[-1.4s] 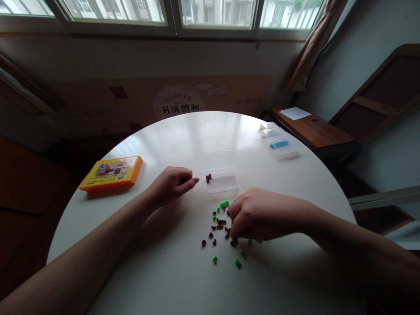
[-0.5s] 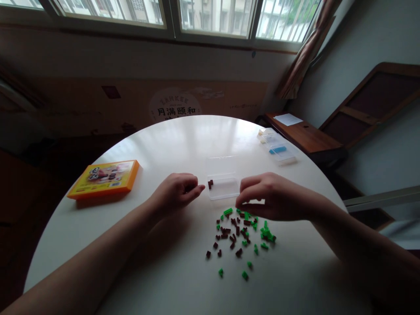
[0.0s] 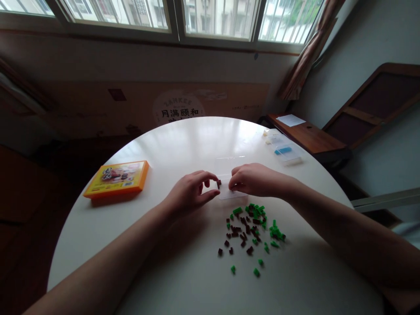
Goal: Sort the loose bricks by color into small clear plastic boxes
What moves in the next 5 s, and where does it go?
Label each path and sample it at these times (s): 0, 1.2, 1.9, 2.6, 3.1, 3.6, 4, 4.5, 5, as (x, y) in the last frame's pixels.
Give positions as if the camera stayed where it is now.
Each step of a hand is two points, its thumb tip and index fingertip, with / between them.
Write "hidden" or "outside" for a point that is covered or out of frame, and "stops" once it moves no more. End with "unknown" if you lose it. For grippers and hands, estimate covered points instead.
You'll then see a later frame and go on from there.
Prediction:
small brown brick: (230, 187) (226, 190) (222, 187) stops
right hand: (236, 187)/(232, 193) (234, 186)/(226, 191) (232, 186)/(222, 189) (232, 187)/(221, 190) (233, 186)/(224, 189) (238, 180)/(227, 183) (256, 218)/(263, 226) (254, 223)/(261, 227) (257, 224)/(260, 231)

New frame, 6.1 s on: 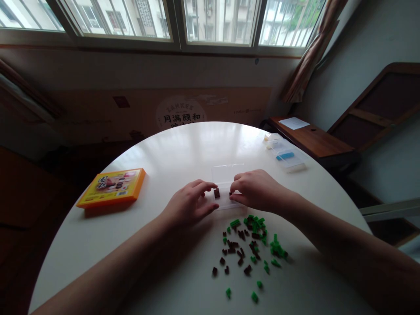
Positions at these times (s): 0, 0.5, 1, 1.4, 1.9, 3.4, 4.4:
small brown brick: (230, 194) (229, 195) (222, 192) stops
right hand: (233, 197)/(233, 197) (239, 194)/(233, 201) (233, 192)/(225, 197) (232, 190)/(223, 193) (230, 192)/(223, 195) (229, 191)/(222, 194) (262, 227)/(256, 241)

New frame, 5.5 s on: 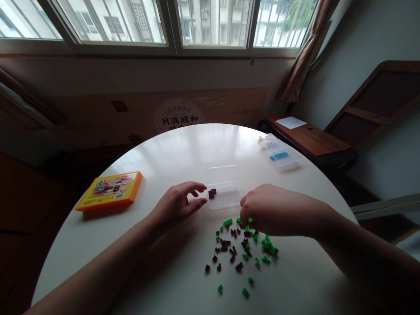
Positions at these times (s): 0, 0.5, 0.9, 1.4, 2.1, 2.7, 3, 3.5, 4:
small brown brick: hidden hidden hidden hidden (230, 206) (226, 198) (222, 197) (221, 199) (215, 197)
left hand: (204, 200)/(205, 192) (202, 198)/(203, 194) (201, 198)/(203, 195) (203, 199)/(204, 197) (205, 201)/(208, 196) (208, 203)/(211, 195) (210, 205)/(211, 195) stops

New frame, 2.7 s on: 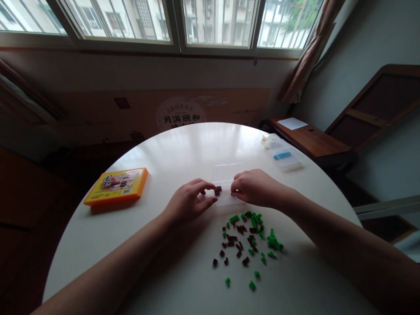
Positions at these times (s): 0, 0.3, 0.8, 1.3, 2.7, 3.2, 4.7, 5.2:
small brown brick: (232, 194) (229, 194) (228, 196) (222, 194) stops
right hand: (236, 193)/(238, 197) (234, 192)/(228, 195) (236, 194)/(227, 197) (233, 193)/(221, 196) (232, 192)/(220, 194) (230, 193)/(222, 196) (259, 221)/(262, 229) (258, 224)/(262, 228)

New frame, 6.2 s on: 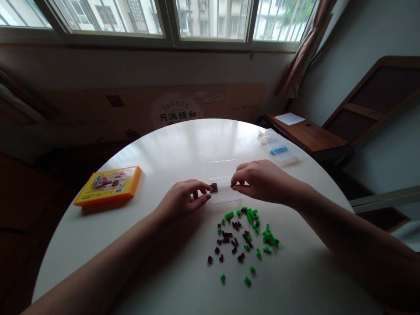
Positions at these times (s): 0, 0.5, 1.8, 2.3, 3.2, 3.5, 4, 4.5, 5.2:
small brown brick: (232, 186) (225, 188) (218, 185) stops
right hand: (237, 188)/(235, 191) (230, 186)/(228, 192) (227, 186)/(223, 190) (225, 187)/(222, 191) (225, 187)/(221, 190) (227, 185)/(222, 189) (232, 169)/(224, 171) (241, 219)/(236, 224) (240, 227)/(247, 230)

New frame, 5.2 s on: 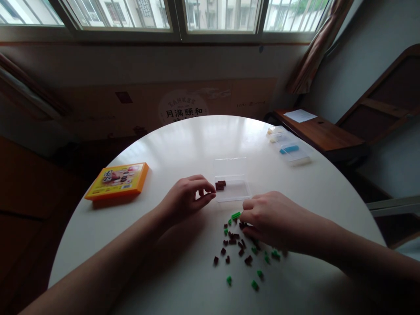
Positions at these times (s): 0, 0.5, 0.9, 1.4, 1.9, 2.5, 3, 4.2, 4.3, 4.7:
small brown brick: (241, 226) (234, 208) (232, 211) (236, 203) (234, 189) (231, 186) (229, 187) (226, 184) stops
left hand: (213, 195)/(214, 196) (226, 211)/(230, 206) (229, 217)/(232, 213) (225, 210)/(228, 202) (216, 195)/(218, 188) (217, 196)/(220, 188) stops
right hand: (247, 227)/(255, 232) (237, 215)/(234, 210) (234, 221)/(230, 215) (238, 207)/(235, 204) (235, 190)/(234, 189) (236, 187)/(233, 186) (237, 187)/(230, 190) (230, 185)/(228, 186) stops

